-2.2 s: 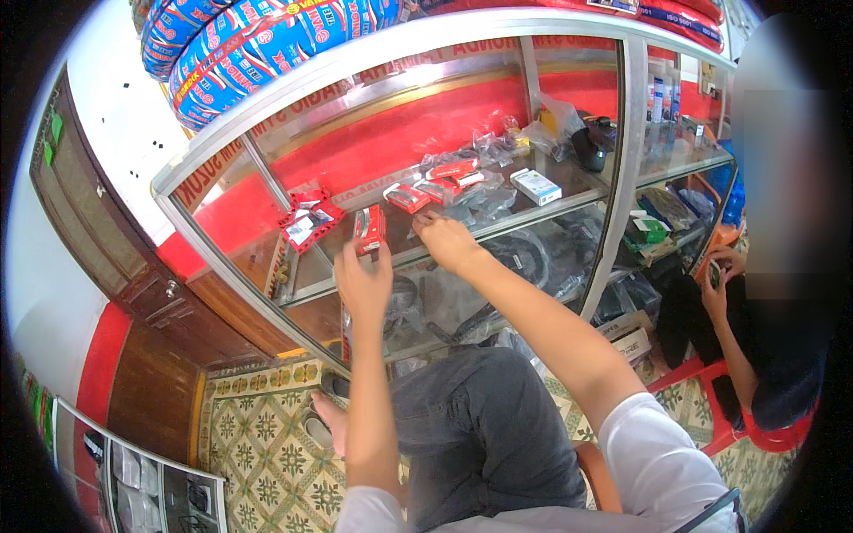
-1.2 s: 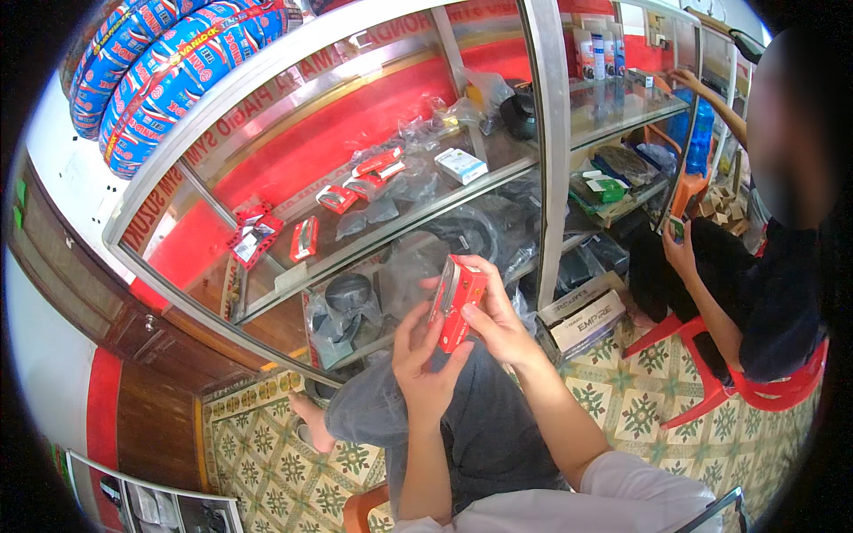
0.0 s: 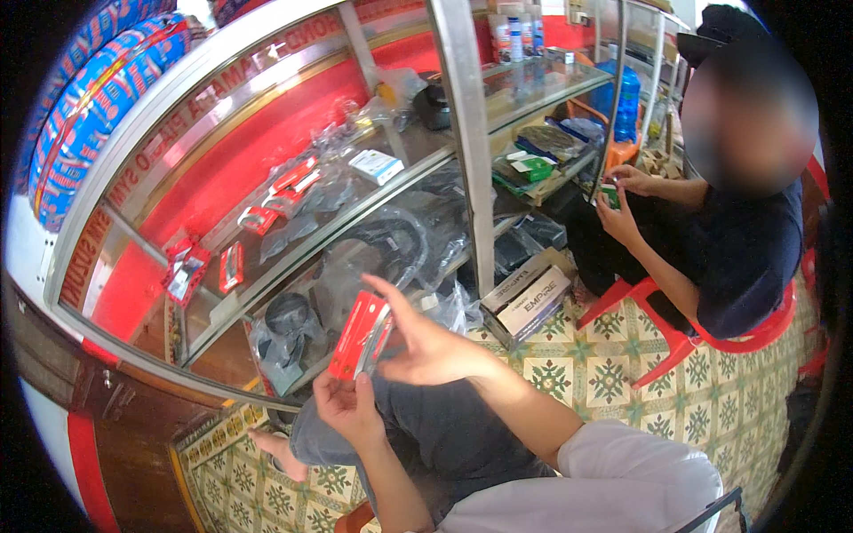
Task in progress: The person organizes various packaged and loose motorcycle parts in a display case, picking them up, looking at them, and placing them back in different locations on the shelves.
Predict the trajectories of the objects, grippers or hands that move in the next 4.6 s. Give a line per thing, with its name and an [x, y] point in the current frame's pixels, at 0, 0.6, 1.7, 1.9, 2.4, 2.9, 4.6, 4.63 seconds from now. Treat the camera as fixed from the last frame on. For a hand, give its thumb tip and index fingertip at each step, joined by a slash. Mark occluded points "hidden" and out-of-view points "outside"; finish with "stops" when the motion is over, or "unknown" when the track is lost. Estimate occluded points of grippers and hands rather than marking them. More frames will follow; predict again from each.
red brake pad box: [363, 336] [373, 337] [440, 288] [434, 295] [426, 309] [418, 287] [260, 216] [260, 216]
red brake pad box: [232, 265] [232, 265] [232, 265] [232, 265] [232, 265] [232, 265] [376, 301] [379, 300]
brake pad in clear plastic bag: hidden [358, 395] [337, 327] [270, 248] [279, 219] stops
left hand: [360, 372]/[334, 363] [371, 369]/[349, 375] [331, 340]/[319, 321] [277, 254]/[259, 242] [285, 222]/[271, 223] [330, 244]/[325, 214] [385, 347]/[355, 321] [388, 348]/[361, 325]
right hand: [381, 371]/[370, 275] [359, 347]/[365, 289] [409, 322]/[428, 254] [406, 326]/[424, 257] [403, 341]/[411, 282] [402, 313]/[424, 251] [398, 276]/[377, 260] [400, 276]/[377, 261]

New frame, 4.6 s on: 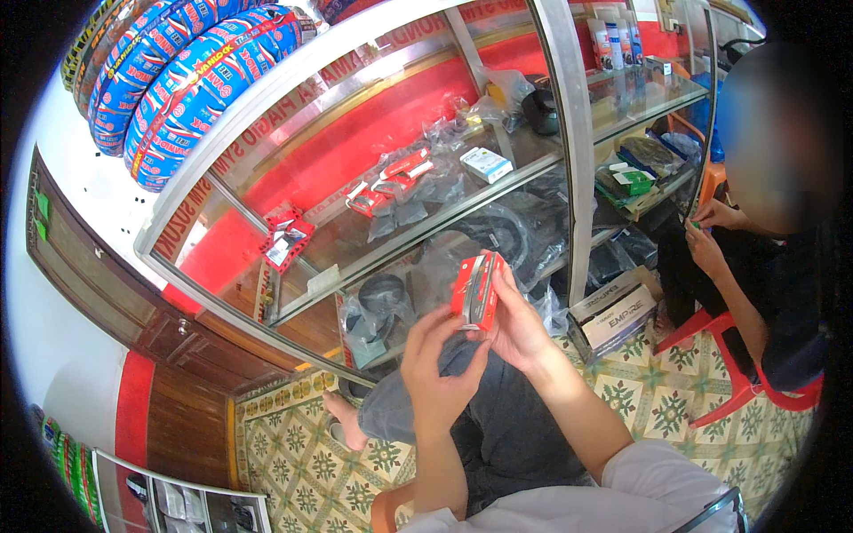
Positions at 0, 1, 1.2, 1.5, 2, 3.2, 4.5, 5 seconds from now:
red brake pad box: [476, 292] [474, 316] [469, 322] [456, 321] [454, 320] [475, 313] [469, 313] [466, 330]
left hand: [478, 338]/[458, 313] [476, 358]/[463, 346] [478, 360]/[464, 348] [469, 359]/[446, 342] [465, 354]/[444, 338] [489, 352]/[465, 330] [475, 349]/[489, 327] [465, 348]/[484, 327]
right hand: [500, 272]/[480, 255] [468, 338]/[469, 266] [462, 333]/[462, 274] [452, 324]/[471, 274] [450, 325]/[468, 281] [462, 313]/[487, 274] [465, 324]/[464, 288] [458, 339]/[450, 313]

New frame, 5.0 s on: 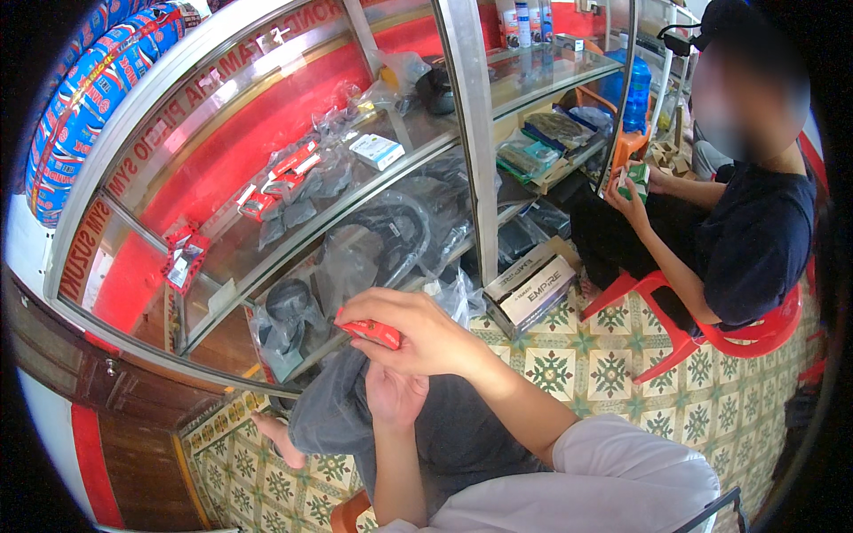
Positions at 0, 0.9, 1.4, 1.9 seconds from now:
red brake pad box: [372, 332] [427, 273] [399, 287] [393, 271]
brake pad in clear plastic bag: hidden [318, 328] [234, 247] [231, 235]
left hand: [377, 349]/[392, 324] [321, 333]/[320, 311] [229, 243]/[234, 249] [311, 269]/[296, 232]
right hand: [361, 345]/[346, 318] [414, 266]/[435, 223] [401, 269]/[411, 226] [393, 281]/[409, 220]

